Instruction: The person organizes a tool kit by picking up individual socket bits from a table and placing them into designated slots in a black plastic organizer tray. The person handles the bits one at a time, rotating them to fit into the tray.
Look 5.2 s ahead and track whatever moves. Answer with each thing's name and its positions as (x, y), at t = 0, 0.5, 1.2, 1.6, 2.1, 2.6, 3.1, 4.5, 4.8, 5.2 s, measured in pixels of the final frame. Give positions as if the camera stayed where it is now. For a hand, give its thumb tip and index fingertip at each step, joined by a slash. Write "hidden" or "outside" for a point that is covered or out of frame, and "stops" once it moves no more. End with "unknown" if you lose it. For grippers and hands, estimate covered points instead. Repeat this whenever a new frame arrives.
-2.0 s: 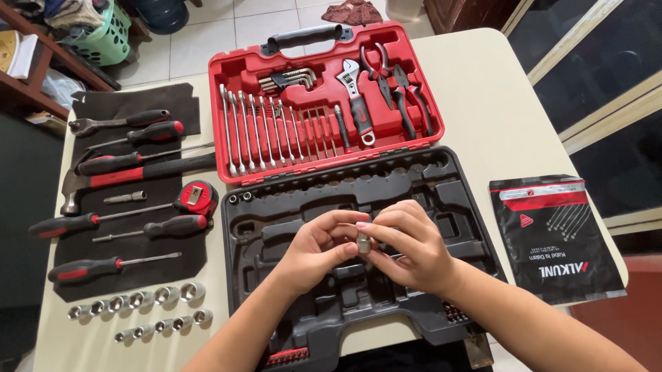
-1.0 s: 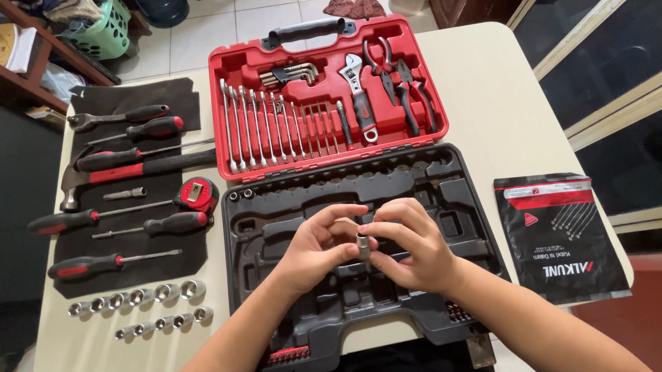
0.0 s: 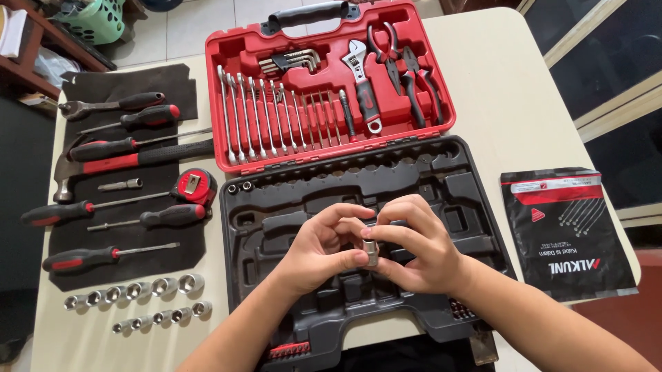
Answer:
small chrome socket: (370, 252) (373, 247) (358, 214) (284, 183) (261, 181) (260, 185) stops
left hand: (370, 259)/(371, 211) (374, 262)/(371, 207) (382, 283)/(374, 261) (381, 285)/(375, 273) (382, 283)/(377, 273) (382, 284)/(377, 271) (379, 283)/(373, 274) (353, 231)/(349, 219) stops
right hand: (364, 258)/(367, 236) (377, 248)/(365, 240) (361, 210)/(354, 208) (285, 181)/(280, 182) (263, 177)/(258, 177) (263, 182)/(254, 183) (267, 177)/(250, 180) (374, 224)/(373, 194) stops

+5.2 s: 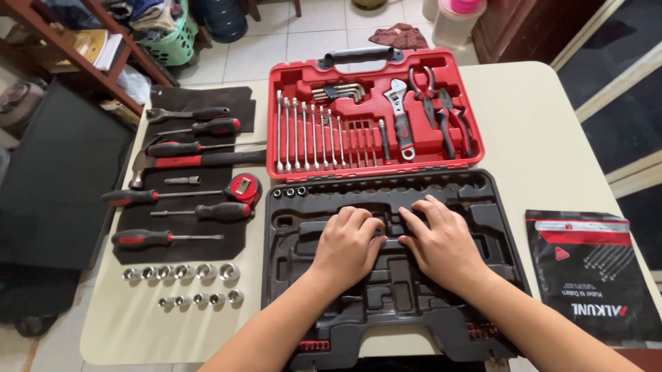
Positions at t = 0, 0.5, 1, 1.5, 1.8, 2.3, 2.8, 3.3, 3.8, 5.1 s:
small chrome socket: (165, 302) (165, 302) (165, 302) (165, 302) (164, 304) (146, 300) (186, 291) (303, 291) (367, 290) (381, 289)
left hand: (382, 237)/(378, 228) (367, 233)/(363, 222) (267, 246)/(256, 232) (148, 309)/(147, 290) (164, 313)/(166, 294) (142, 309)/(138, 294) (191, 295)/(171, 291) (303, 296)/(294, 281) (367, 297)/(368, 270) (373, 283)/(384, 271)

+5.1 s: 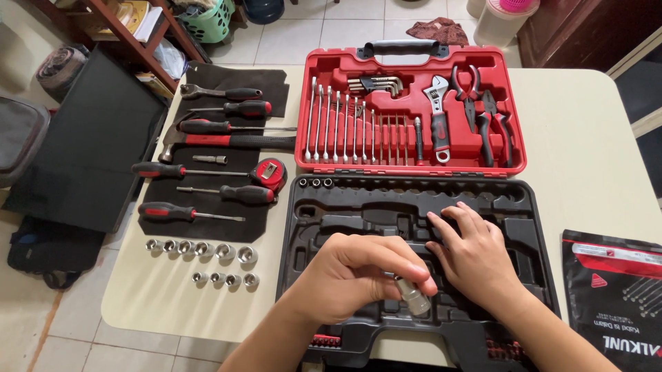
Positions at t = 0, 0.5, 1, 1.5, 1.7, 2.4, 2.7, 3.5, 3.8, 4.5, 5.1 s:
small chrome socket: (414, 297) (435, 254) (442, 243) (349, 179) (344, 182) (343, 185) hidden hidden hidden (343, 182) (343, 182)
left hand: (407, 289)/(421, 279) (426, 251)/(448, 243) (437, 246)/(445, 231) (344, 183)/(350, 172) (339, 185)/(344, 179) (343, 185)/(343, 184) (343, 182)/(344, 186) (331, 199)/(340, 195) (321, 213)/(342, 192) (335, 263)/(337, 237) (205, 282)/(215, 263)
right hand: (431, 245)/(431, 215) (432, 268)/(443, 243) (438, 248)/(443, 238) (441, 243)/(440, 234) (442, 242)/(441, 235) (441, 243)/(440, 236) (440, 243)/(439, 237) (436, 242)/(435, 237) (434, 242)/(436, 238) (437, 243)/(438, 233) (437, 242)/(438, 229)

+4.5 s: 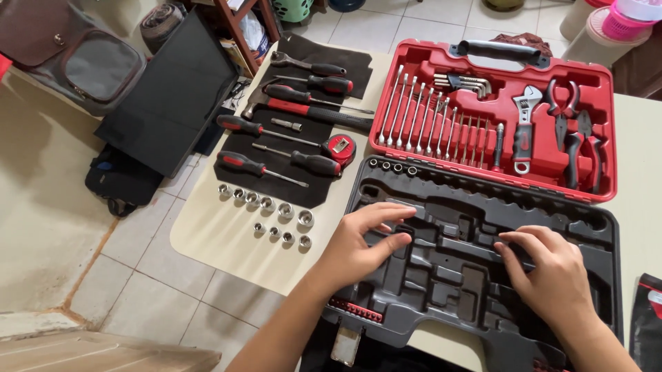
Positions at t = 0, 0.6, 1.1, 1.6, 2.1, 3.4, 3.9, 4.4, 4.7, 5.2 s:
small chrome socket: (259, 228) (259, 228) (259, 228) (261, 227) (260, 226) (477, 234) (494, 260) (495, 264) (499, 262) (503, 258)
left hand: (408, 237)/(415, 213) (281, 226)/(290, 213) (243, 223)/(242, 210) (266, 228)/(265, 215) (262, 231)/(261, 215) (488, 233)/(496, 222) (497, 266)/(508, 238) (494, 268)/(509, 251) (496, 272)/(512, 252) (499, 267)/(507, 252)
right hand: (501, 249)/(505, 239) (501, 248)/(506, 236) (503, 247)/(505, 235) (502, 246)/(506, 234) (503, 247)/(509, 236) (507, 247)/(512, 232) (500, 279)/(517, 239) (504, 269)/(512, 249) (511, 267)/(518, 249) (511, 263)/(521, 247)

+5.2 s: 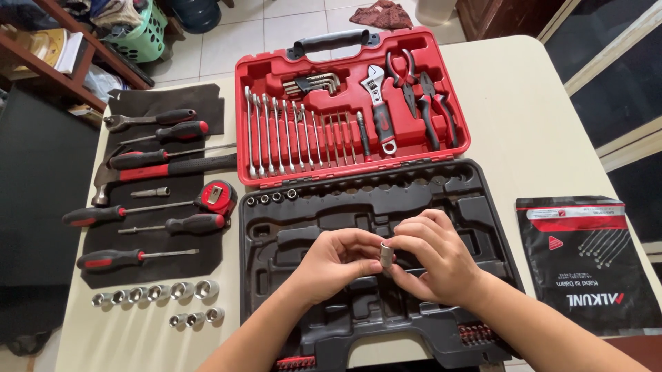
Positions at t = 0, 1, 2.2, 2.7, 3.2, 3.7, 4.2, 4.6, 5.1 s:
small chrome socket: (386, 255) (385, 252) (307, 189) stops
left hand: (383, 268)/(387, 248) (377, 265)/(384, 249) (387, 284)/(390, 276) (386, 284)/(389, 276) (386, 282)/(390, 274) (388, 282)/(389, 278) (392, 281)/(392, 274) (393, 276)/(395, 268) (379, 256)/(381, 237)
right hand: (389, 263)/(390, 244) (393, 256)/(396, 255) (309, 195)/(300, 186) (307, 191)/(297, 192) (336, 209)/(321, 189) (393, 258)/(382, 224) (391, 260)/(394, 220) stops

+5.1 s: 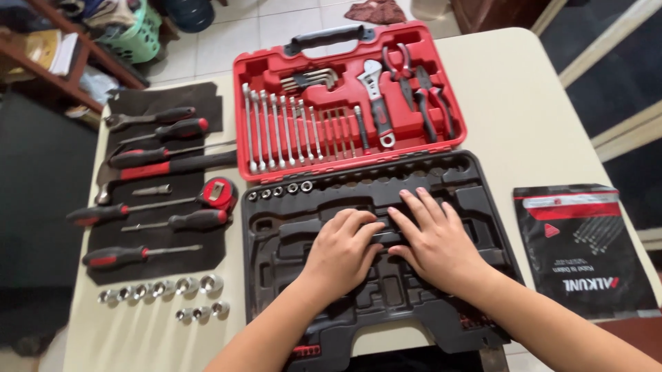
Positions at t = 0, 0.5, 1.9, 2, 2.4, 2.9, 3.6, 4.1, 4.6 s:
small chrome socket: (183, 315) (183, 315) (183, 315) (183, 315) (183, 314) (183, 312) (181, 310) (240, 301) (340, 265)
left hand: (379, 244)/(381, 225) (376, 249)/(375, 235) (361, 254)/(356, 222) (348, 255)/(341, 225) (205, 284)/(194, 261) (169, 332)/(167, 312) (169, 327)/(167, 313) (227, 323)/(215, 310) (331, 275)/(331, 264)
right hand: (389, 250)/(392, 210) (392, 246)/(390, 211) (397, 245)/(391, 212) (399, 245)/(391, 211) (401, 244)/(393, 211) (401, 243)/(394, 210) (403, 243)/(395, 210) (398, 243)/(394, 211) (393, 246)/(391, 209)

